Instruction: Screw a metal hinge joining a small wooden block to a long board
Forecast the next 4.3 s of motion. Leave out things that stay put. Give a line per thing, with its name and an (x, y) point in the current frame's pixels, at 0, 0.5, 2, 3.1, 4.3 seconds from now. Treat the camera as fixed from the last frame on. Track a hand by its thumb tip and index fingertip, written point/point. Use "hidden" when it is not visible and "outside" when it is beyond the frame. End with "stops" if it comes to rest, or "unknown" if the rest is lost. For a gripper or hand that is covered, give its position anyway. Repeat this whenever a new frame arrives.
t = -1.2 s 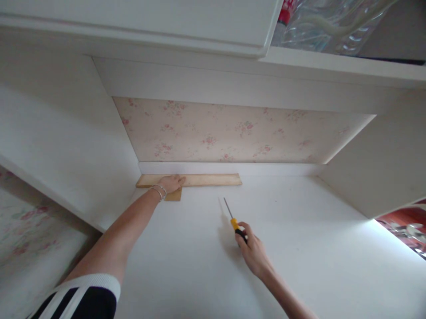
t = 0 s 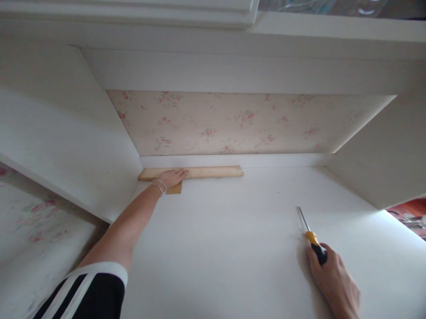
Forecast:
yellow and black screwdriver: (313, 239) (313, 239) (319, 252) (318, 249) (319, 256)
long wooden board: (192, 173) (190, 169) (221, 228) (221, 220) (221, 220)
small wooden block: (174, 188) (174, 188) (174, 188) (176, 187) (218, 265)
left hand: (178, 177)/(189, 173) (178, 173)/(188, 167) (201, 248)/(210, 234) (185, 194)/(173, 190) (229, 296)/(218, 284)
right hand: (311, 247)/(319, 244) (312, 248)/(318, 244) (322, 259)/(326, 251) (324, 257)/(328, 250) (326, 266)/(329, 256)

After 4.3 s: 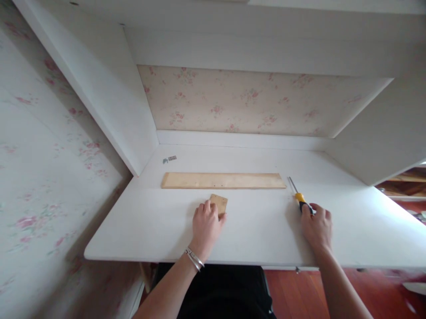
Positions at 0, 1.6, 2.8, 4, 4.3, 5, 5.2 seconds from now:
metal hinge: (172, 158) hidden (222, 180) (217, 181) stops
right hand: (305, 206)/(310, 204) (307, 200)/(309, 202) (226, 176)/(222, 181) (222, 179)/(224, 174) (223, 180)/(221, 180) stops

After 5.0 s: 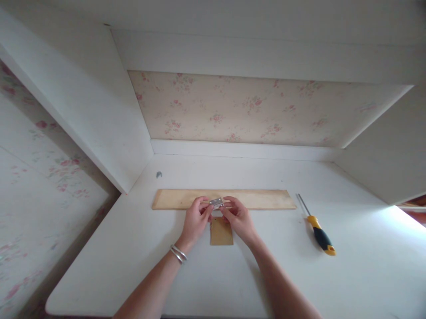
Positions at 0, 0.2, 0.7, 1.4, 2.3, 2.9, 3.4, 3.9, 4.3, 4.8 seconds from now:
left hand: (214, 206)/(210, 200) (215, 208)/(212, 204) stops

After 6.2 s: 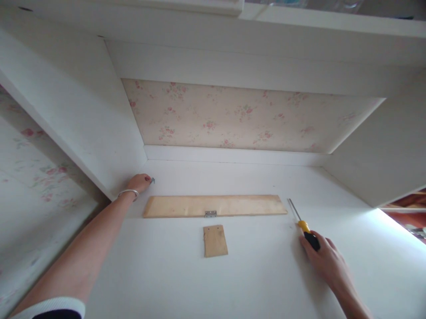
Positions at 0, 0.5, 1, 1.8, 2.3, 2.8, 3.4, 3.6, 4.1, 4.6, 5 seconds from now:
yellow and black screwdriver: (306, 231) (339, 232) (265, 261) (266, 285) (262, 257) (236, 221) (217, 194) (211, 193) (201, 192) stops
small metal screw: hidden hidden (199, 228) (203, 235) (205, 228) (206, 220) (206, 212) stops
left hand: (151, 181)/(151, 181) (151, 179)/(151, 179) (197, 229)/(197, 218) (201, 237)/(211, 227) (208, 235)/(211, 221) (208, 217)/(209, 212) (206, 217)/(208, 213) (207, 217)/(209, 213) (205, 217)/(206, 215) stops
right hand: (302, 237)/(309, 231) (346, 245)/(352, 239) (284, 257)/(290, 249) (279, 289)/(284, 276) (276, 259)/(285, 246) unknown

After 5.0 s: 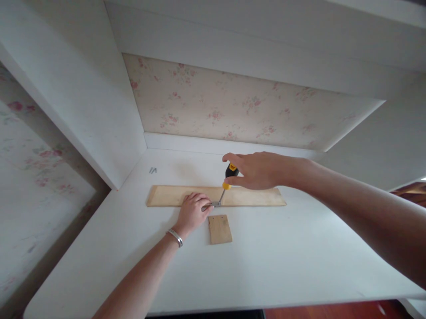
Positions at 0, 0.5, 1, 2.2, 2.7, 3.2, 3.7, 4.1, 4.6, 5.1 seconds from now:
right hand: (229, 179)/(228, 167) (229, 181)/(229, 168) (230, 183)/(226, 174) (227, 182)/(226, 174) (227, 184)/(221, 172) (226, 177)/(226, 168) (228, 180)/(224, 171) (223, 178)/(220, 167) (225, 179)/(222, 169) (229, 181)/(222, 172)

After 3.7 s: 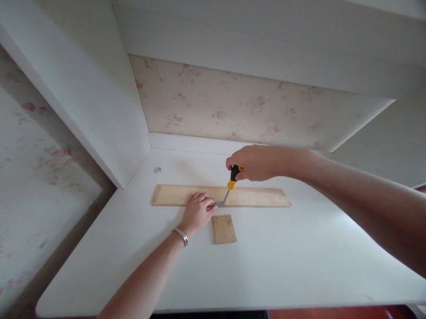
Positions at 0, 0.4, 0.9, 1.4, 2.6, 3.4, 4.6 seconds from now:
right hand: (234, 179)/(230, 171) (228, 177)/(225, 166) (230, 178)/(227, 169) (235, 180)/(227, 172) (231, 180)/(225, 168) (234, 172)/(238, 169) (235, 174)/(234, 170)

